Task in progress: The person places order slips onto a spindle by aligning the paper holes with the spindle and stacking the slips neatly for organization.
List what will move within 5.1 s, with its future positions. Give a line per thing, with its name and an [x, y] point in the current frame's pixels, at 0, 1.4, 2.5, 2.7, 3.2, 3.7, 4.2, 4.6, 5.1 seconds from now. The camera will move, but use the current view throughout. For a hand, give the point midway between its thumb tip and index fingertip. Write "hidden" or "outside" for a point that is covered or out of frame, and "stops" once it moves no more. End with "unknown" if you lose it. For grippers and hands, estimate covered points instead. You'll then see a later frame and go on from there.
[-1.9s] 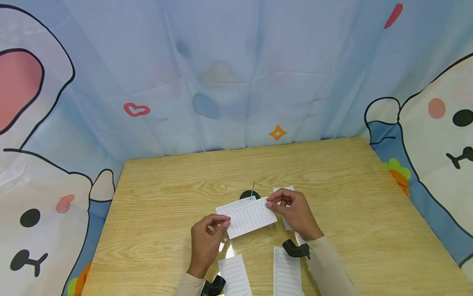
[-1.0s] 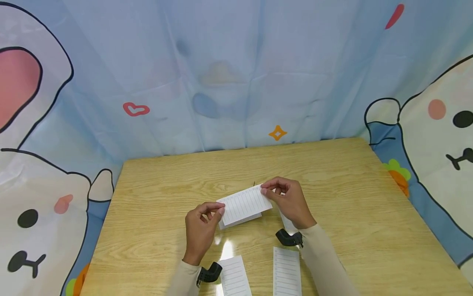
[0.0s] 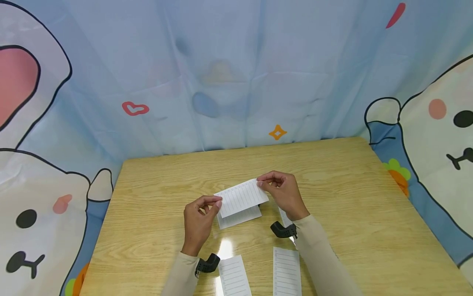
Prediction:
white lined order slip: [241, 198] [240, 200] [240, 207] [240, 208] stops
left hand: [235, 199] [234, 199] [234, 205] [234, 206] [234, 208] stops
right hand: [271, 180] [270, 185] [268, 191] [267, 193] [266, 195] stops

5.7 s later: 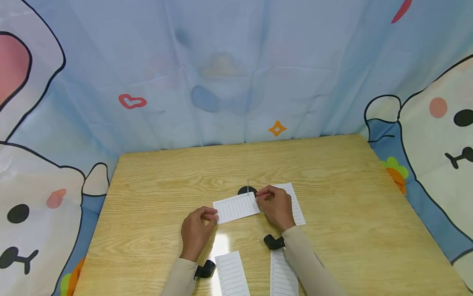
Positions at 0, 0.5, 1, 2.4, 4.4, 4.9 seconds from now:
white lined order slip: [232, 275] [232, 275] [232, 275] [232, 275] [230, 275] [223, 265]
left hand: [231, 213] [231, 226] [235, 241] [236, 271] [235, 286] [227, 273]
right hand: [270, 195] [266, 203] [260, 213] [242, 248] [246, 247] [248, 236]

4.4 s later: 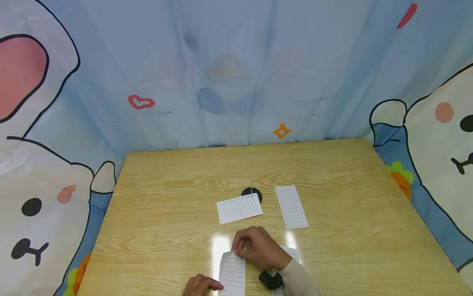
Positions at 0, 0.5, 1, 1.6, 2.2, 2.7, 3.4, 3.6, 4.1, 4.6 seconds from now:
white lined order slip: [232, 275] [226, 264] [224, 256] [227, 244] [231, 233] [233, 226] [235, 222] [236, 218] [238, 206] [239, 198]
left hand: [237, 287] [229, 273] [225, 260] [227, 246] [226, 233] [228, 225] [229, 218] [230, 214] [233, 205] [233, 196]
right hand: [249, 248] [251, 236] [254, 231] [260, 223] [263, 218] [267, 213] [266, 210] [268, 205] [270, 195] [269, 186]

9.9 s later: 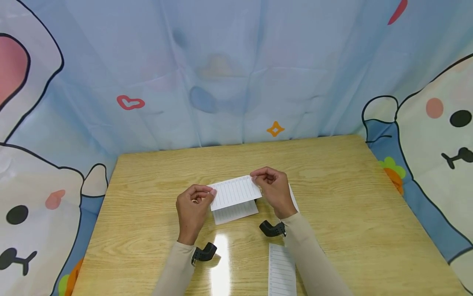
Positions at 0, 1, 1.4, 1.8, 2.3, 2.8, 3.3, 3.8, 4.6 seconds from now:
white lined order slip: [234, 193] [234, 196] [235, 199] [235, 202] [235, 205] stops
left hand: [228, 189] [229, 192] [229, 195] [230, 197] [231, 200] [232, 203] [233, 204] [232, 204] [235, 208]
right hand: [265, 175] [264, 179] [264, 182] [264, 186] [263, 190] [263, 192] [262, 191] [262, 191] [267, 194]

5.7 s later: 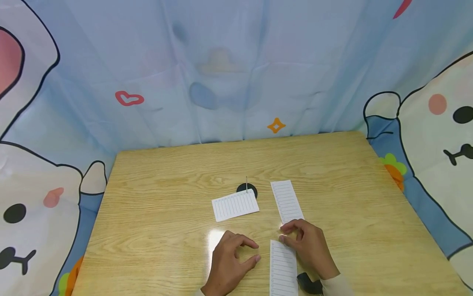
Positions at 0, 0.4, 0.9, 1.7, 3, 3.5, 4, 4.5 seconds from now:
white lined order slip: [283, 269] [283, 269] [283, 269] [280, 267] [273, 256] [268, 249] [260, 239] [256, 232]
left hand: [272, 249] [284, 275] [287, 280] [281, 270] [270, 255] [259, 244] [251, 237] [247, 231]
right hand: [292, 231] [295, 240] [296, 243] [298, 239] [299, 233] [298, 232] [293, 226] [288, 220]

